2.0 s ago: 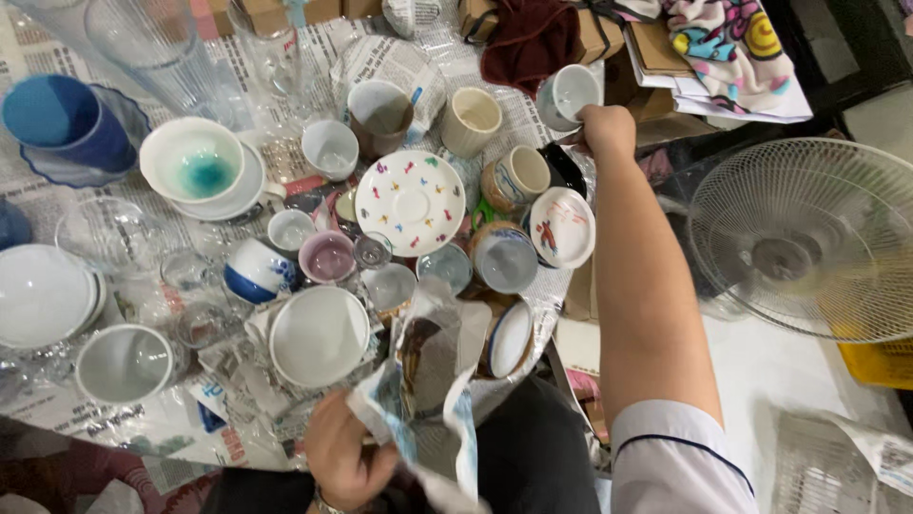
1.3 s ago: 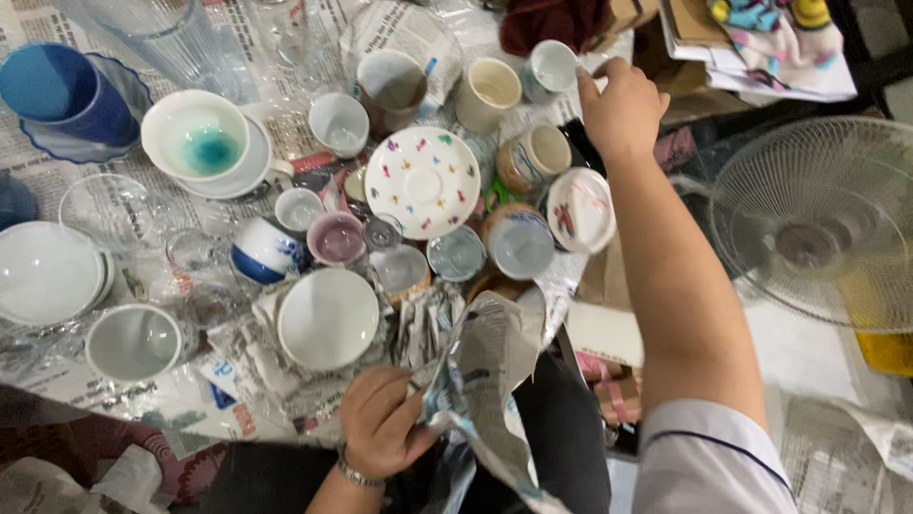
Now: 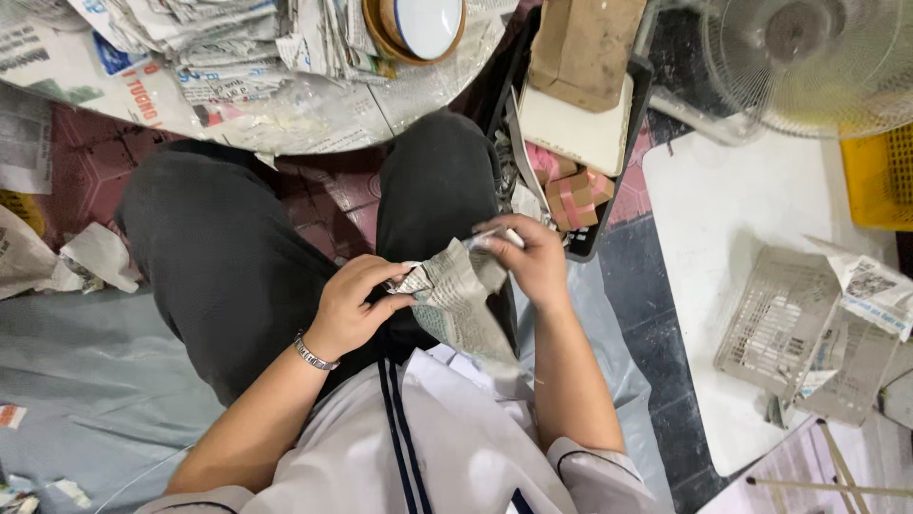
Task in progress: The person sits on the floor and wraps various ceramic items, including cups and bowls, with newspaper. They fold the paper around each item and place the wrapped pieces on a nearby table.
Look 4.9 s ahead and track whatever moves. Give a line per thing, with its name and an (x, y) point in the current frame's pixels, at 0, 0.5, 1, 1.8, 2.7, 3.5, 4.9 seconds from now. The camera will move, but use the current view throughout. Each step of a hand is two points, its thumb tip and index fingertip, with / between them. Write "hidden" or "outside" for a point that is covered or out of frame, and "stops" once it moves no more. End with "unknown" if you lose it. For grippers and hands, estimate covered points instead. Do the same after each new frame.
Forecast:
left hand: (411, 300)/(402, 266) (406, 332)/(393, 288) (429, 331)/(459, 327) (411, 342)/(421, 316) (410, 264)/(400, 272) (416, 333)/(422, 321) (443, 341)/(480, 319)
right hand: (490, 241)/(494, 224) (502, 203)/(514, 187) (483, 297)/(473, 305) (510, 361)/(496, 352) (514, 276)/(509, 264) (523, 269)/(510, 285) (495, 364)/(493, 339)

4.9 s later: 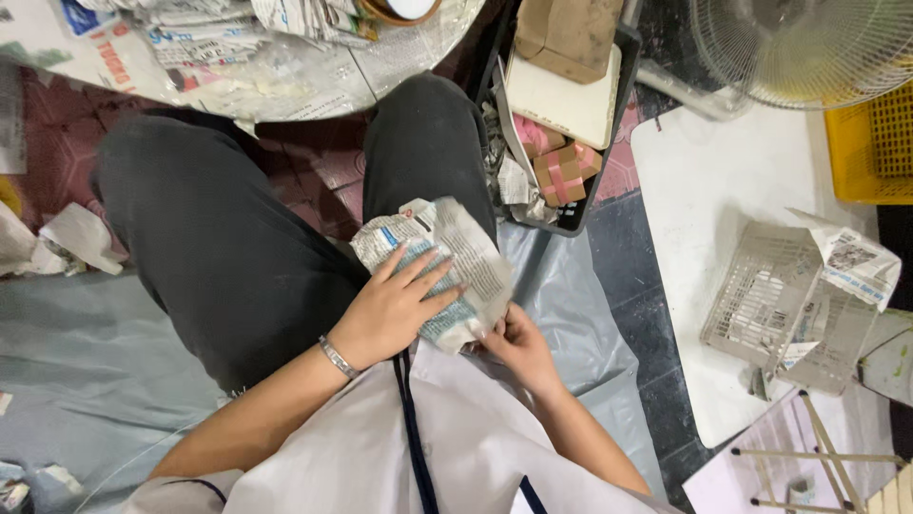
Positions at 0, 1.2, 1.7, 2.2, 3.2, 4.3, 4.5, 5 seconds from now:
newspaper sheet with blue patch: (442, 271) (440, 252) (442, 255) (444, 253) (443, 249) (419, 244) (413, 257) (392, 229)
left hand: (425, 308)/(462, 286) (419, 322)/(438, 269) (421, 316)/(447, 276) (421, 315)/(434, 283) (406, 272)/(401, 269) (384, 265)/(384, 254) (374, 277)/(378, 262) (351, 258)/(351, 235)
right hand: (479, 333)/(478, 309) (486, 299)/(466, 269) (493, 292)/(473, 284) (488, 298)/(480, 285) (478, 251)/(486, 261) (456, 271)/(489, 219) (447, 273)/(475, 207) (426, 252)/(421, 223)

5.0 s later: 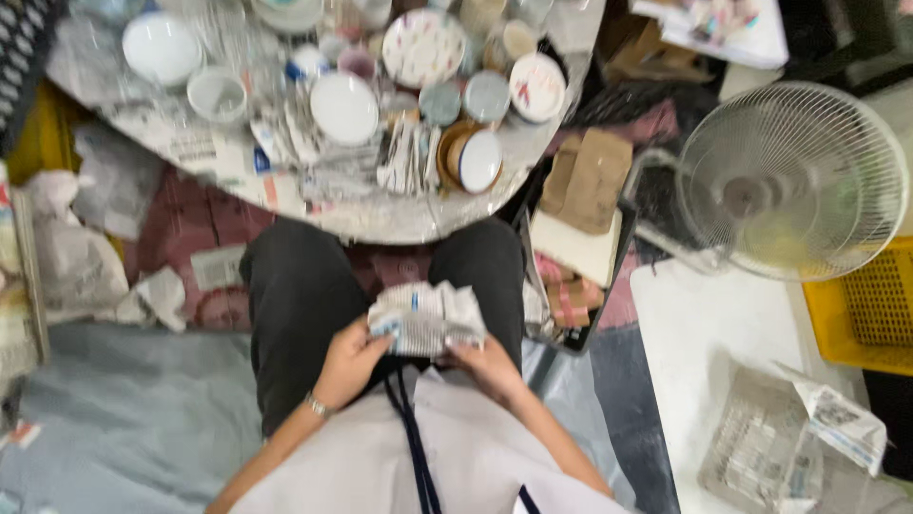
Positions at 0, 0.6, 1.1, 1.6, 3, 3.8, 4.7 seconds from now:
newspaper sheet with blue patch: (427, 318) (460, 304) (459, 361) (461, 363) (458, 353) (425, 315) (336, 100)
left hand: (390, 337)/(392, 318) (418, 344)/(411, 307) (451, 337)/(464, 311) (446, 356)/(454, 356) (444, 349)/(433, 337) (416, 328)/(415, 314) (323, 129)/(336, 91)
right hand: (452, 342)/(449, 318) (483, 306)/(499, 290) (459, 364)/(466, 329) (475, 362)/(475, 336) (466, 383)/(460, 368) (442, 332)/(433, 324) (375, 159)/(363, 127)

